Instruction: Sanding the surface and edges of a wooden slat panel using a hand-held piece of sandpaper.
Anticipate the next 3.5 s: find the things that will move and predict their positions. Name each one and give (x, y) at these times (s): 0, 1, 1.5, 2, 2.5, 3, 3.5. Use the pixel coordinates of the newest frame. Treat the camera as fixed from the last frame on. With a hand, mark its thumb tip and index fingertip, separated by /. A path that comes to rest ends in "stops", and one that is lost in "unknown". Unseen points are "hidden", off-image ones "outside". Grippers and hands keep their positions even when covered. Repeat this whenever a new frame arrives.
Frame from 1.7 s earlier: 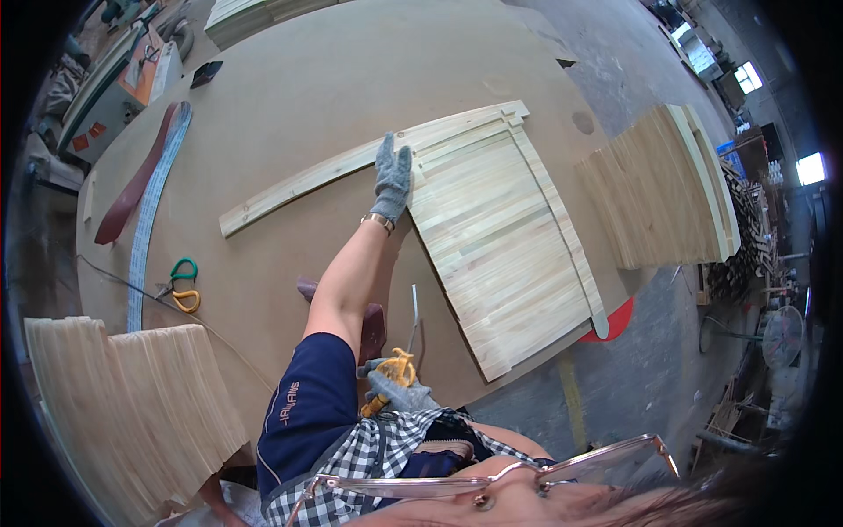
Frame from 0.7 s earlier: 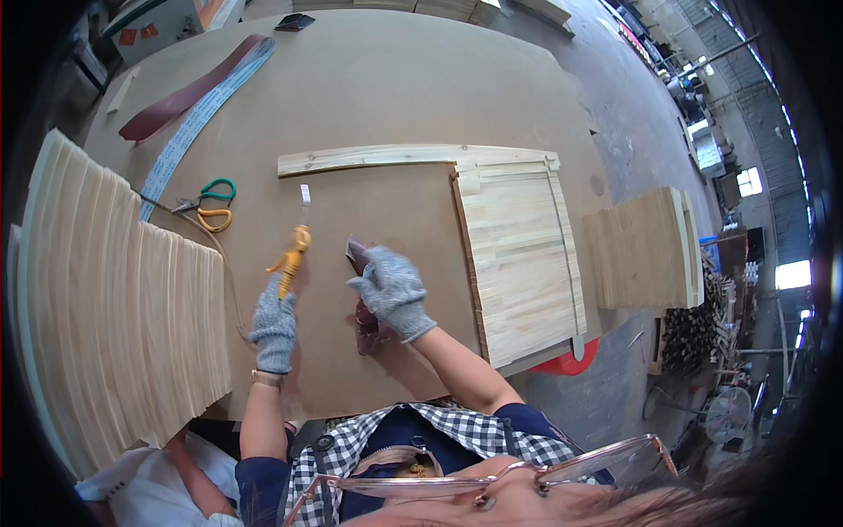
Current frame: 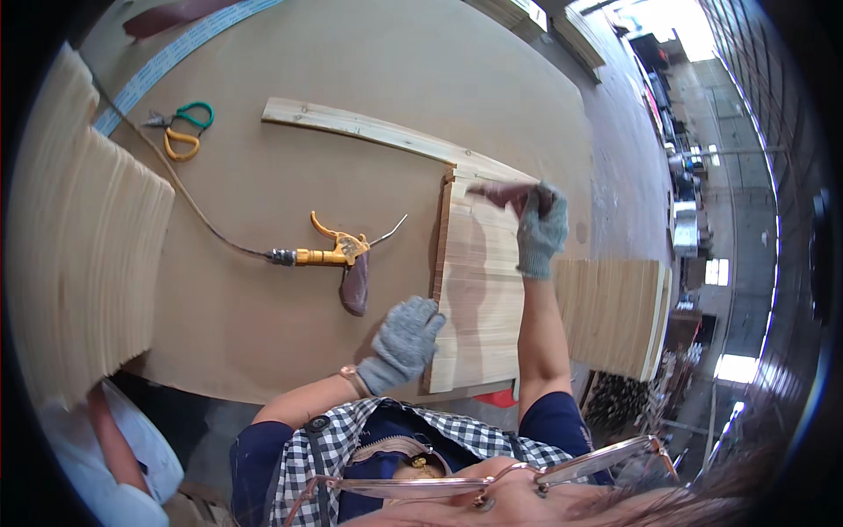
maroon sandpaper sheet: (507, 196) (463, 197) (442, 203) (472, 228) (469, 259) (517, 207) (473, 171)
left hand: (432, 345)/(436, 313) (461, 331)/(449, 301) (462, 324)/(439, 293) (459, 267)/(463, 237) (475, 310)/(485, 284) (477, 348)/(480, 320) (473, 358)/(477, 332)
right hand: (523, 190)/(532, 187) (483, 167)/(487, 165) (449, 163)/(456, 153) (483, 212)/(478, 198) (504, 259)/(478, 244) (520, 202)/(515, 188) (453, 186)/(447, 183)

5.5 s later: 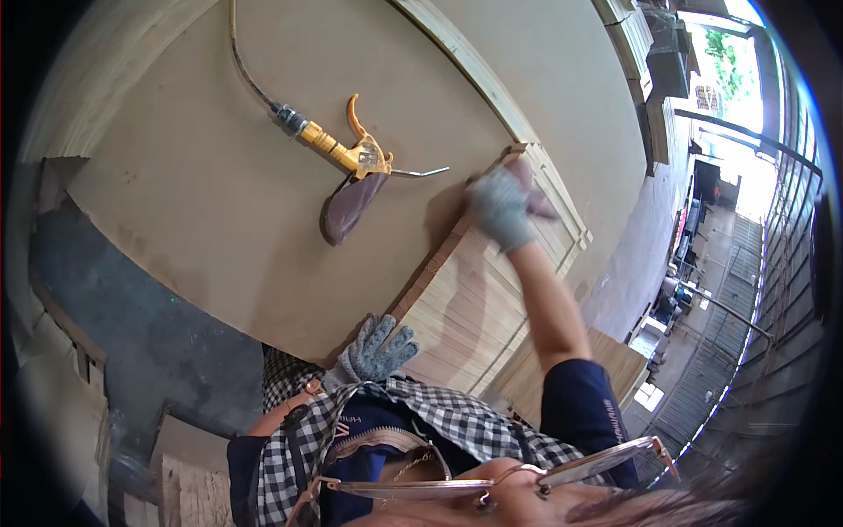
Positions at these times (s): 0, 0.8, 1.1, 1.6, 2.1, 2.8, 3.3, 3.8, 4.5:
maroon sandpaper sheet: (519, 192) (420, 306) (524, 223) (418, 339) (409, 346) (414, 337) (403, 344) (406, 334) (398, 335)
left hand: (400, 365)/(414, 347) (382, 368)/(382, 345) (377, 353)/(378, 314) (352, 328)/(359, 273) (346, 324)/(352, 269) (344, 317)/(352, 267) (344, 315)/(351, 260) (346, 315)/(370, 275) (343, 310)/(372, 279)
right hand: (476, 202)/(479, 202) (380, 346)/(382, 335) (513, 226)/(508, 217) (416, 339)/(416, 318) (371, 352)/(375, 331) (379, 339)/(383, 323) (368, 341)/(378, 324) (377, 317)/(395, 304) (361, 338)/(376, 322)

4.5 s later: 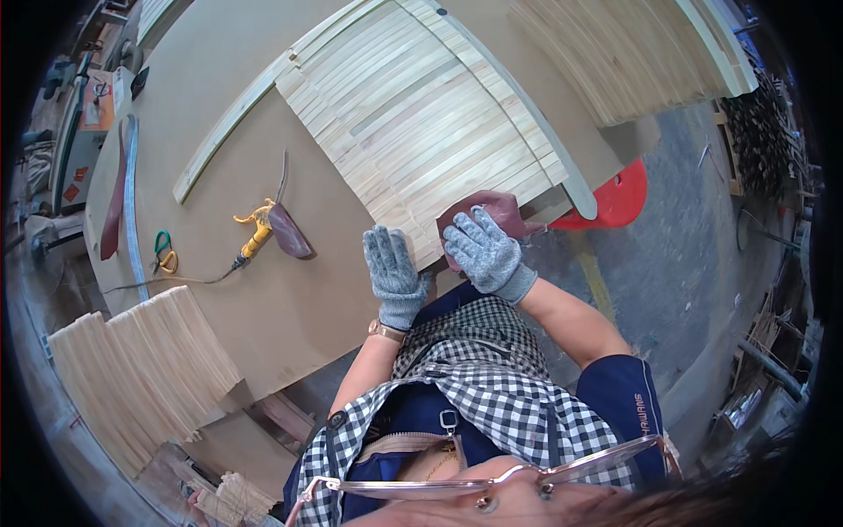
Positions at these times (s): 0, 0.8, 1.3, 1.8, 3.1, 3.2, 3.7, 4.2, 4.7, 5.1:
maroon sandpaper sheet: (485, 221) (497, 215) (442, 81) (487, 125) (499, 111) (497, 107) outside outside outside outside
panel of pale wooden slats: (415, 128) (415, 128) (415, 128) (415, 128) (395, 99) (396, 101) (402, 95) (393, 97) (396, 98) (399, 103)
left hand: (431, 263)/(393, 228) (455, 244)/(425, 193) (474, 246)/(445, 194) (475, 247)/(452, 197) (365, 15)/(357, 2) (365, 18)/(362, 9) (333, 32)/(326, 29) (292, 76)/(264, 77) (334, 58)/(308, 45) (358, 51)/(322, 34)
right hand: (461, 264)/(450, 241) (470, 233)/(471, 200) (405, 78)/(409, 57) (447, 121)/(450, 98) (492, 136)/(475, 98) (497, 130)/(479, 94) outside outside outside outside

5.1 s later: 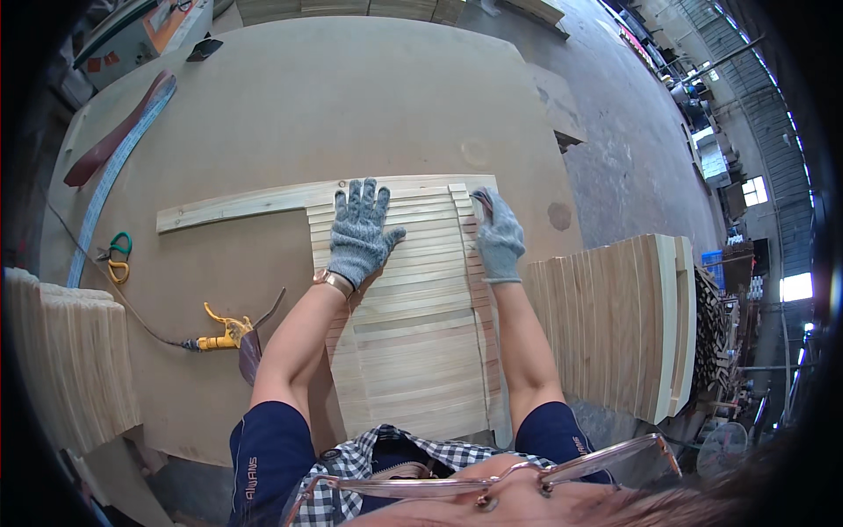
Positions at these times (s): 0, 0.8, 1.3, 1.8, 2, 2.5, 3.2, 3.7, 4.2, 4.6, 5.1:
maroon sandpaper sheet: (483, 207) (459, 263) (438, 314) (432, 195) (458, 282) (451, 266) (434, 191) (449, 200) (444, 255) (443, 208) (475, 418)
left hand: (401, 232)/(382, 190) (402, 227)/(387, 190) (401, 216)/(385, 197) (404, 221)/(391, 202) (400, 221)/(386, 202) (401, 211)/(386, 201) (398, 203)/(383, 199) (401, 206)/(385, 202) (401, 208)/(386, 204) (402, 206)/(391, 190) (388, 212)/(383, 185)
right hand: (479, 214)/(484, 191) (451, 264)/(452, 247) (435, 319)/(437, 302) (425, 210)/(423, 193) (450, 281)/(450, 266) (442, 269)/(444, 256) (418, 190)/(420, 185) (428, 204)/(429, 193) (442, 255)/(444, 243) (436, 212)/(438, 206) (473, 413)/(482, 396)

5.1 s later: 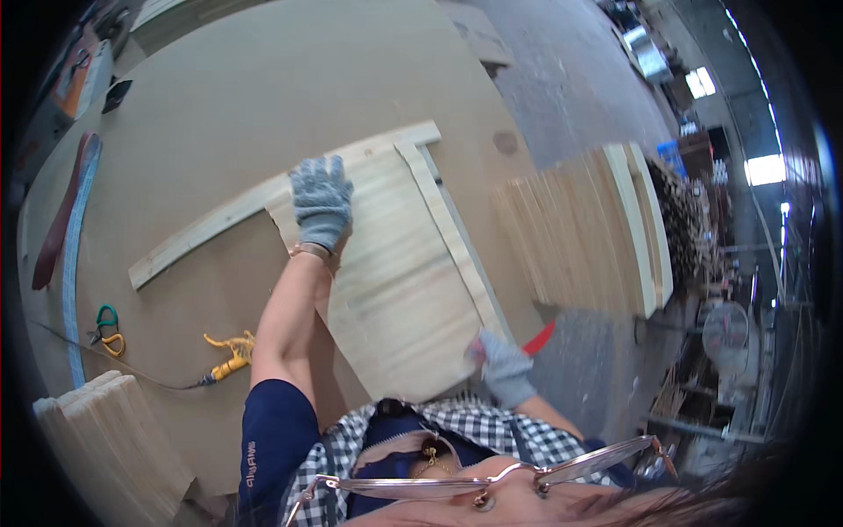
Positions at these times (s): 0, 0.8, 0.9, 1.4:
maroon sandpaper sheet: (482, 350) (511, 369) (506, 369) (486, 385)
left hand: (343, 184)/(331, 160) (355, 336)/(328, 310) (374, 377)/(351, 352) (412, 404)/(426, 384)
right hand: (479, 346)/(483, 328) (515, 360)/(524, 342) (522, 349)/(535, 334) (509, 365)/(518, 353)

